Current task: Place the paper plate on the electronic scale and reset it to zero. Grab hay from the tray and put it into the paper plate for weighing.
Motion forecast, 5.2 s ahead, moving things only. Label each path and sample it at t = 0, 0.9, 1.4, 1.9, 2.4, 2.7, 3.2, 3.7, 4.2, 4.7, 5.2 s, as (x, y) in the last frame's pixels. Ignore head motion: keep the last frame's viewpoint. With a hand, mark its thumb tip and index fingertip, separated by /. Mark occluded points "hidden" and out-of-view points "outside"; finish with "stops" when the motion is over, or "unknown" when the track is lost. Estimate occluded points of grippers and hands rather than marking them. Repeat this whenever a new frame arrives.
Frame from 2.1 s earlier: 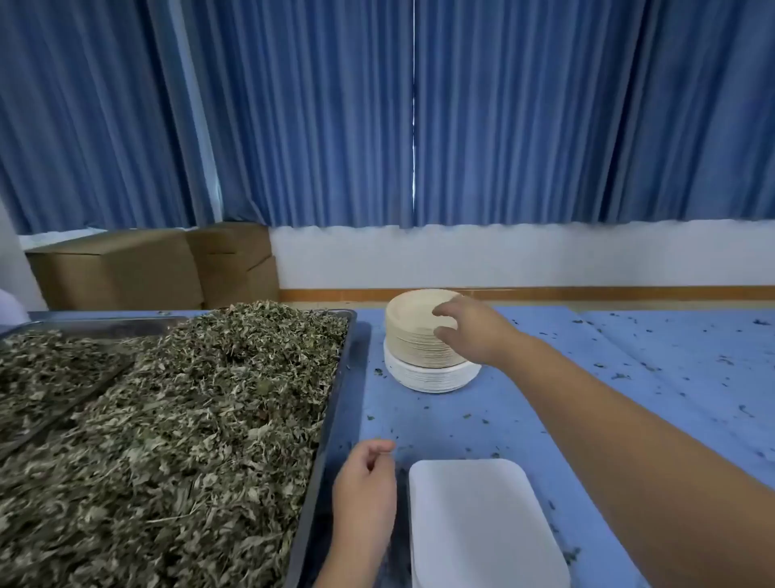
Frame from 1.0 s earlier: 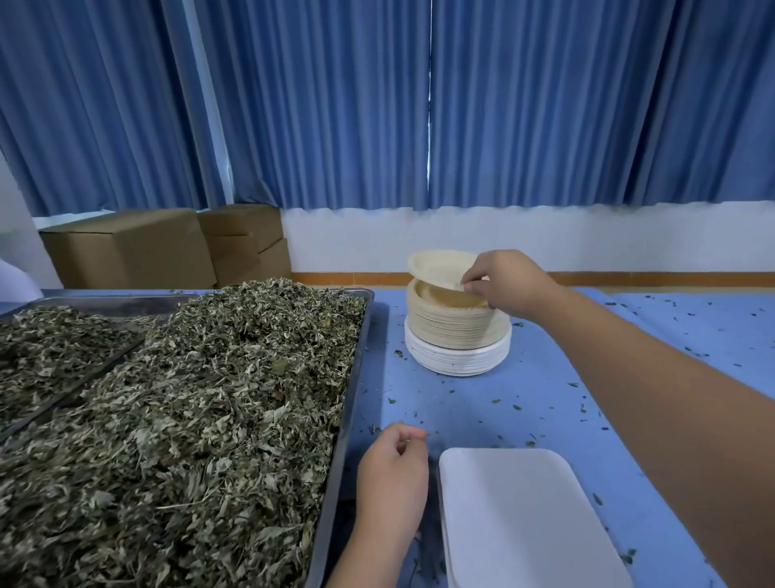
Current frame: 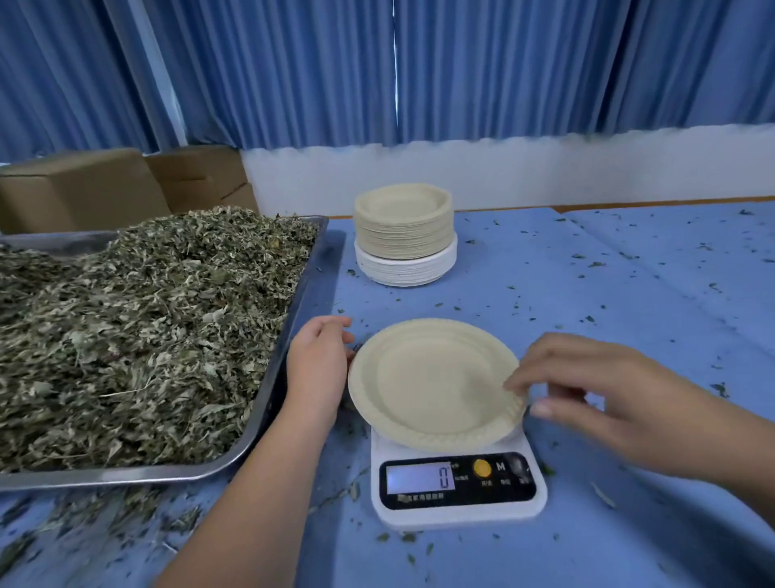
handful of dried hay: hidden hidden hidden hidden hidden hidden (210, 362) (181, 337) (270, 276) (449, 358) (445, 372)
left hand: (332, 327)/(352, 319) (332, 326)/(349, 316) (336, 323)/(341, 321) (324, 320)/(336, 322) (257, 368)/(231, 327) (251, 405)/(243, 353) (205, 379)/(228, 358) (185, 335)/(192, 328) (262, 265)/(274, 264) (460, 347)/(462, 314) (442, 359)/(463, 366)
right hand: (521, 402)/(501, 400) (510, 453)/(553, 490) (506, 465)/(568, 502) (533, 325)/(545, 350) (531, 333)/(531, 373) (529, 336)/(545, 374) (525, 339)/(560, 370) (522, 339)/(556, 373) (520, 341)/(558, 369) (524, 337)/(563, 366) (526, 334)/(551, 375)

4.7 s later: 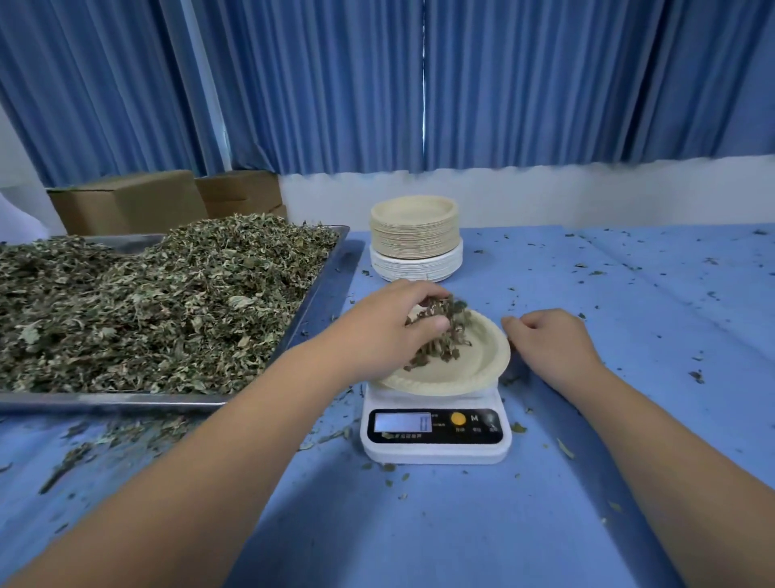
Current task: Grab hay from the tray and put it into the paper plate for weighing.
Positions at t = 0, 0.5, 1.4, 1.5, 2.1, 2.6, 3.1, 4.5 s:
handful of dried hay: hidden hidden hidden hidden (253, 310) (349, 267) (403, 316) (397, 328)
left hand: (445, 313)/(450, 289) (427, 319)/(444, 324) (280, 326)/(269, 313) (283, 330)/(280, 306) (250, 309)/(267, 306) (343, 251)/(363, 251) (430, 305)/(418, 255) (333, 318)/(344, 302)
right hand: (511, 319)/(541, 340) (512, 316)/(533, 351) (511, 319)/(523, 355) (511, 319)/(523, 356) (510, 319)/(526, 356) (509, 319)/(522, 355) (508, 322)/(532, 355) (503, 302)/(499, 329)

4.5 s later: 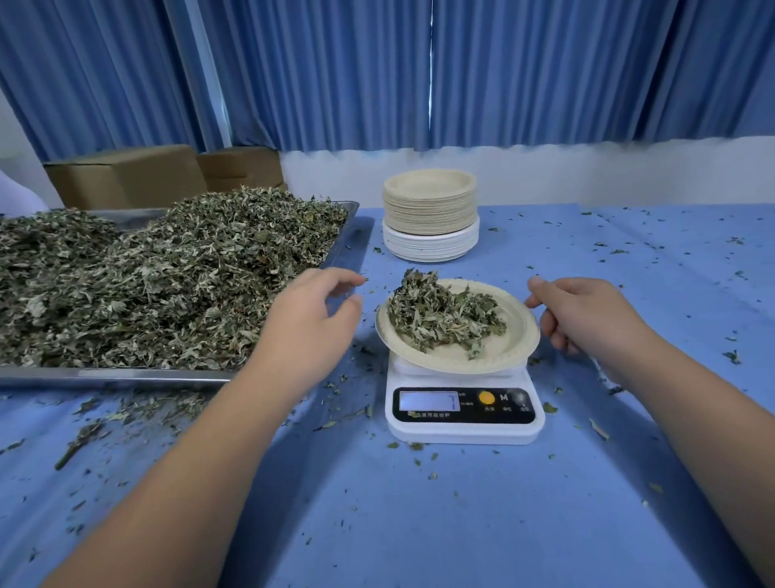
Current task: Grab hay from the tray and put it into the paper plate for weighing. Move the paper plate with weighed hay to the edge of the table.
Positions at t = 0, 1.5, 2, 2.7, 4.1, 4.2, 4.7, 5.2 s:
beige paper plate: (458, 329) (517, 155) (529, 152) (516, 199) (508, 189) stops
handful of dried hay: (466, 321) (525, 146) (538, 151) (520, 202) (511, 194) stops
handful of dried hay: (420, 303) (489, 141) (512, 140) (510, 194) (501, 189) stops
left hand: (353, 293)/(364, 276) (461, 135)/(476, 127) (477, 119)/(482, 110) (463, 125)/(475, 123) (385, 236)/(396, 237) (383, 248)/(393, 249) (389, 286)/(402, 284) (374, 280)/(395, 286)
right hand: (531, 278)/(525, 306) (567, 154)/(555, 156) (565, 157)/(569, 149) (530, 214)/(530, 211) (510, 249)/(506, 251) (515, 248)/(509, 250) (470, 216)/(462, 212) (431, 191)/(424, 202)

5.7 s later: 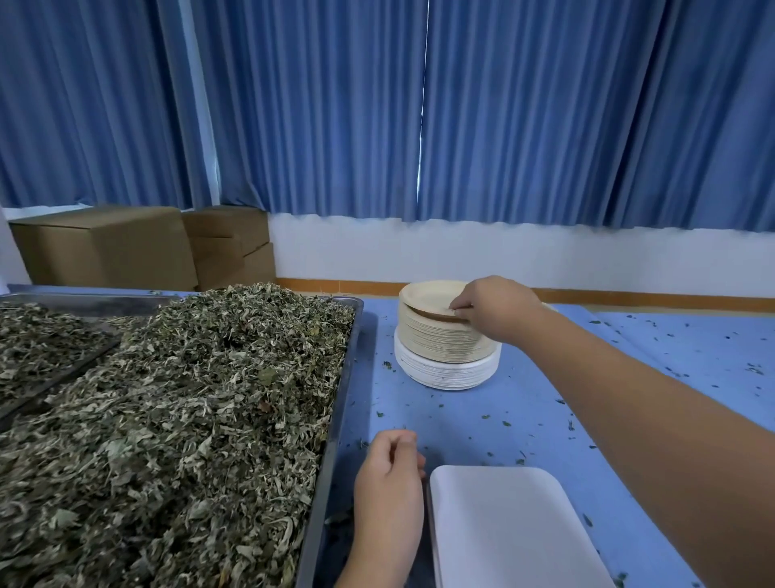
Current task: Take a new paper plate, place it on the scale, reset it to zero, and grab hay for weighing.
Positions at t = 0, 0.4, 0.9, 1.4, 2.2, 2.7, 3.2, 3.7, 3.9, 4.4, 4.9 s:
beige paper plate: (443, 297) (443, 297) (442, 302) (443, 301) (437, 296) (443, 290) (505, 373) (525, 536) (529, 551) (535, 557) (535, 557)
left hand: (410, 437)/(423, 444) (410, 455)/(415, 434) (410, 455)/(414, 433) (412, 450)/(414, 430) (411, 451)/(411, 430) (411, 450)/(414, 429) (407, 439)/(424, 432) (432, 453)/(441, 458) (421, 458)/(434, 467) (372, 433)/(383, 426) (335, 486)/(299, 501)
right hand: (456, 307)/(453, 317) (470, 307)/(470, 321) (471, 311)/(470, 323) (459, 317)/(474, 323) (452, 311)/(460, 308) (470, 298)/(466, 292) (582, 397)/(569, 410) (585, 517)/(597, 541) (579, 524)/(576, 539) (600, 478)/(597, 493) (598, 480)/(591, 497)

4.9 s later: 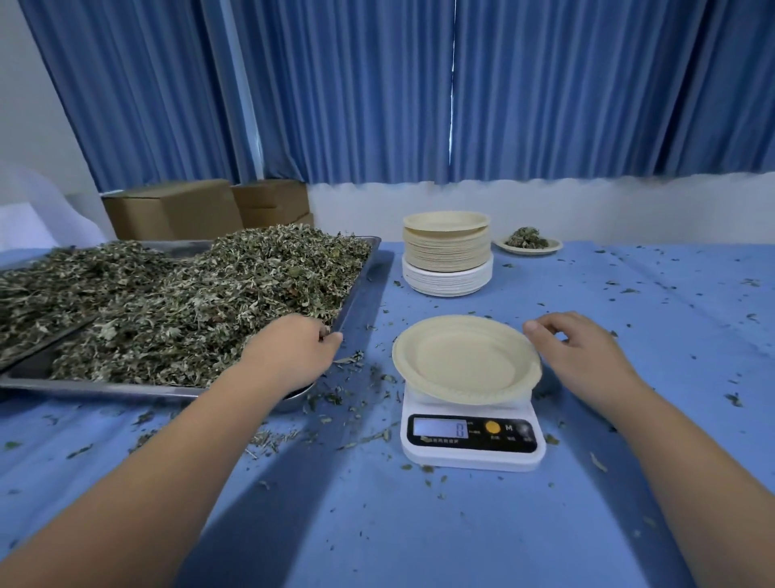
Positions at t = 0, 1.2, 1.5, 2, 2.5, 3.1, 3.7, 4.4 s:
handful of dried hay: hidden hidden hidden (307, 355) (301, 341) (321, 257) (497, 325) (471, 354)
left hand: (338, 329)/(317, 345) (339, 369)/(304, 357) (342, 363)/(304, 356) (339, 352)/(300, 359) (317, 339)/(291, 359) (343, 252)/(325, 280) (516, 321)/(480, 315) (335, 317)/(332, 315)

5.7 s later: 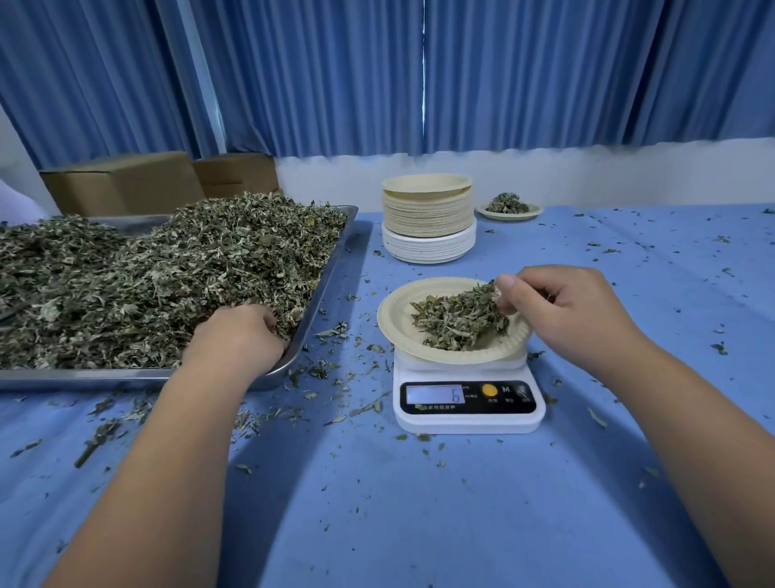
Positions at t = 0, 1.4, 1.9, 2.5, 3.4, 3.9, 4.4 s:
small pinch of dried hay: (270, 324) (294, 271) (434, 300) (414, 314) stops
left hand: (275, 337)/(275, 327) (292, 263)/(307, 247) (453, 273)/(456, 249) (346, 328)/(353, 317) (328, 363)/(365, 359) (325, 360)/(364, 347) (356, 333)/(371, 329)
right hand: (500, 279)/(514, 310) (523, 267)/(521, 309) (524, 265)/(522, 308) (521, 268)/(521, 310) (538, 264)/(533, 305) stops

